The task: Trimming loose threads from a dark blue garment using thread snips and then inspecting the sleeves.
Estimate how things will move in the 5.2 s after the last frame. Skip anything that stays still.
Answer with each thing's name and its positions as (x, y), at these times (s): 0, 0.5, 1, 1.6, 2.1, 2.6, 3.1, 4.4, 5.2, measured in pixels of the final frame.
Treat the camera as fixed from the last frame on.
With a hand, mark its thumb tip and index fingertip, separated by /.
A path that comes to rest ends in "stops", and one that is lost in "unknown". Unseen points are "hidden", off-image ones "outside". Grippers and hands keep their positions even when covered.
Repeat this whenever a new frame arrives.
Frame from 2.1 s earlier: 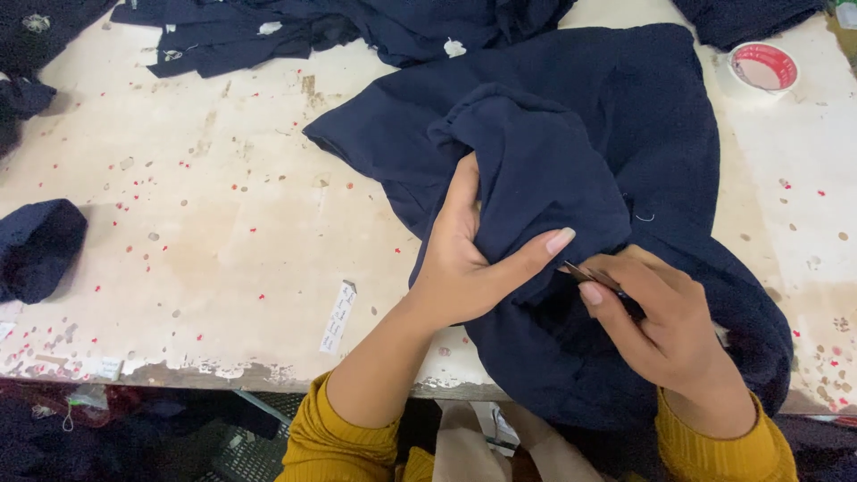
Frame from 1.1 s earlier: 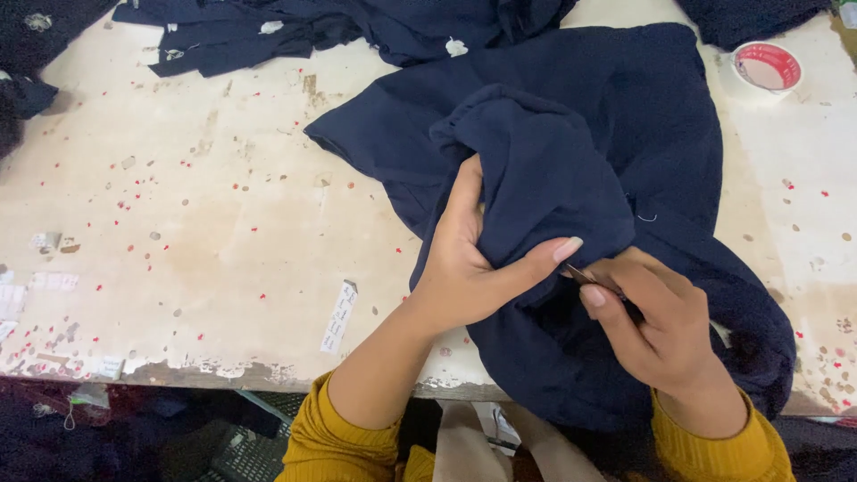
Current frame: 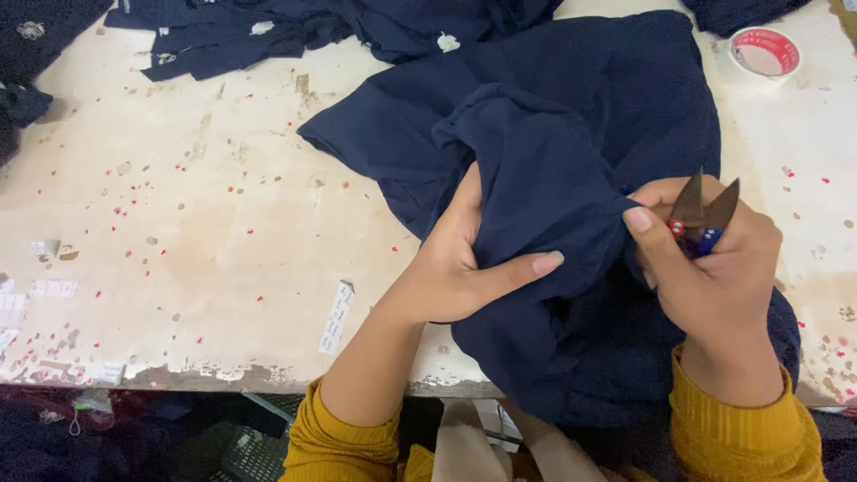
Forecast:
red and blue thread snips: (696, 225) (673, 240) (599, 313) (595, 309) stops
left hand: (550, 258)/(523, 137) (549, 253)/(524, 142) (555, 255)/(535, 151) (556, 256)/(539, 149) (554, 258)/(539, 153) (556, 258)/(539, 152) (554, 261)/(543, 161) stops
right hand: (635, 203)/(635, 208) (634, 226)/(633, 213) (587, 318)/(573, 301) (581, 315)/(569, 301) (581, 314)/(565, 305) (580, 316)/(562, 304) (580, 317)/(563, 307) (582, 318)/(564, 307) (578, 315)/(574, 317)

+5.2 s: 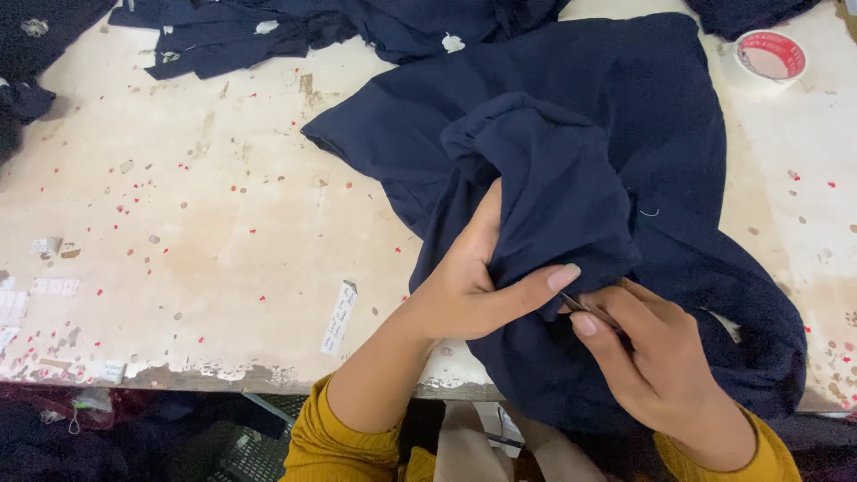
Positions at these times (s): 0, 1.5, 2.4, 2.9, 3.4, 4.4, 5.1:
red and blue thread snips: (596, 315) (587, 306) (659, 329) (817, 242) (699, 222) (655, 333) (697, 289)
left hand: (568, 269)/(554, 161) (567, 259)/(550, 158) (569, 267)/(553, 166) (561, 260)/(545, 159) (561, 289)/(545, 154) (554, 267)/(541, 159) (556, 268)/(549, 175)
right hand: (585, 319)/(580, 321) (586, 321)/(592, 289) (600, 277)/(604, 281) (769, 199)/(756, 219) (622, 214)/(639, 234) (571, 285)/(588, 274) (663, 252)/(670, 247)

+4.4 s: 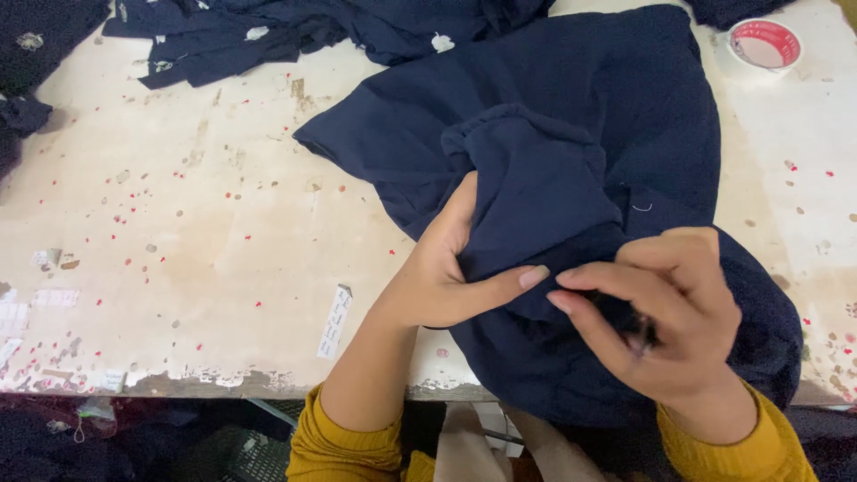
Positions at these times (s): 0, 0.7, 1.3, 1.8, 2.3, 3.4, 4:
dark blue long-sleeved garment: (568, 201) (560, 206) (561, 205) (555, 205) (557, 205) (559, 210) (565, 219)
red and blue thread snips: (643, 332) (685, 286) (617, 342) (719, 308) (588, 292) (657, 237) (799, 104)
left hand: (539, 268)/(523, 159) (540, 269)/(530, 175) (542, 271)/(532, 176) (539, 273)/(531, 182) (541, 273)/(530, 179) (537, 319)/(518, 164) (497, 313)/(504, 188)
right hand: (559, 285)/(575, 273) (650, 250)/(658, 244) (584, 274)/(581, 282) (659, 249)/(653, 259) (570, 303)/(602, 278) (596, 236)/(617, 182) (775, 124)/(806, 96)

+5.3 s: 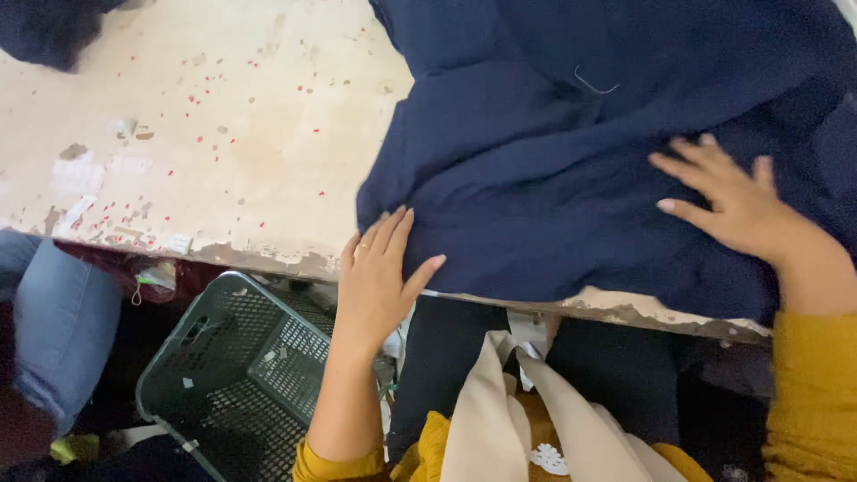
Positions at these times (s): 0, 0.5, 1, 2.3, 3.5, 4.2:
dark blue long-sleeved garment: (603, 141) (594, 154) (597, 168) (597, 168) (597, 168) (585, 163)
left hand: (437, 255)/(416, 210) (483, 264)/(429, 179) (483, 265)/(411, 177) (486, 265)/(409, 175) (562, 254)/(575, 233) (528, 277)/(545, 203)
right hand: (662, 205)/(652, 162) (560, 254)/(554, 212) (496, 216)/(487, 209) (498, 293)/(495, 231) (692, 292)/(728, 236) (789, 283)/(814, 239)

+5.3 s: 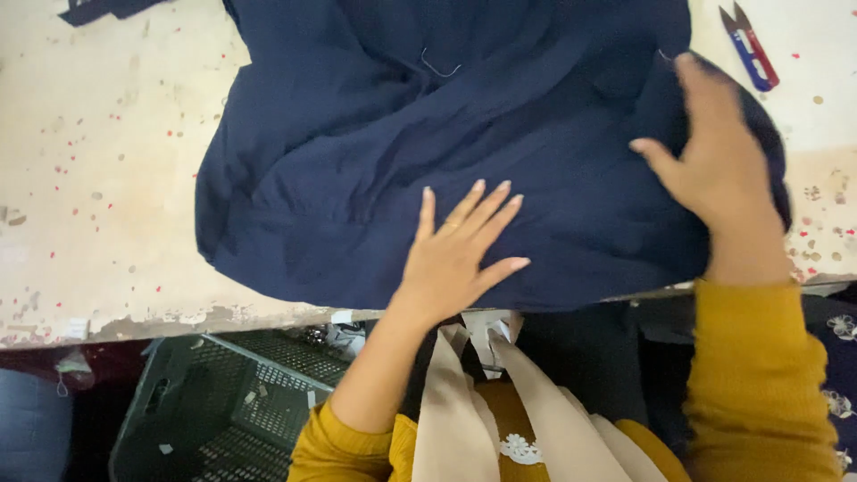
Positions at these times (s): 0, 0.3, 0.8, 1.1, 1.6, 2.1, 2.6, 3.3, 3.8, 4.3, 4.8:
dark blue long-sleeved garment: (469, 134) (390, 120) (320, 139) (314, 142) (308, 143) (312, 135) (316, 132) (319, 138) (316, 124) (320, 122) (324, 122)
left hand: (522, 262)/(517, 197) (346, 251)/(339, 189) (353, 221)/(338, 194) (352, 226)/(331, 188) (343, 239)/(317, 177) (347, 245)/(317, 174) (349, 246)/(318, 175) (373, 190)/(386, 168) (359, 182)/(367, 145) stops
right hand: (652, 139)/(679, 73) (811, 151)/(843, 118) (682, 222)/(664, 226) (599, 212)/(625, 166) (744, 203)/(745, 185) (708, 100)/(670, 139) (678, 146)/(699, 130) (701, 188)/(698, 185) (780, 217)/(748, 184) (791, 201)/(757, 211) (715, 145)/(681, 164)

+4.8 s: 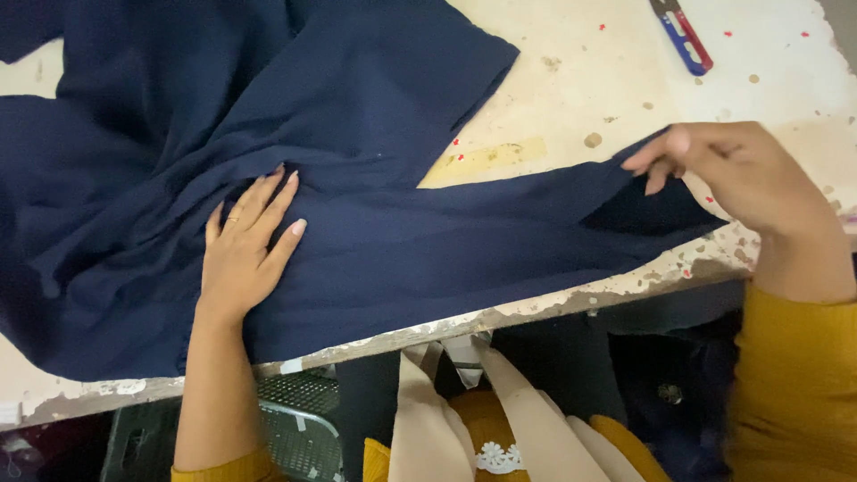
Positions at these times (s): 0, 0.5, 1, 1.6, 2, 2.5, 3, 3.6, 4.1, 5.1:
dark blue long-sleeved garment: (245, 161) (251, 153) (253, 150) (250, 154) (224, 203) (204, 224) (207, 216) (241, 191) (366, 192) (353, 159)
left hand: (298, 225)/(297, 178) (301, 222)/(298, 176) (302, 222)/(300, 178) (303, 223)/(300, 180) (557, 330)/(532, 211) (552, 342)/(516, 290) (506, 367)/(498, 409) (279, 337)/(254, 308) (361, 317)/(336, 258) (320, 385)/(289, 339)
right hand: (660, 145)/(630, 165) (670, 160)/(653, 171) (663, 188)/(662, 180) (654, 185)/(680, 170) (631, 261)/(651, 231) (619, 362)/(603, 293) (616, 393)/(591, 408) (511, 278)/(496, 249) (492, 235)/(480, 172) (598, 241)/(582, 232)

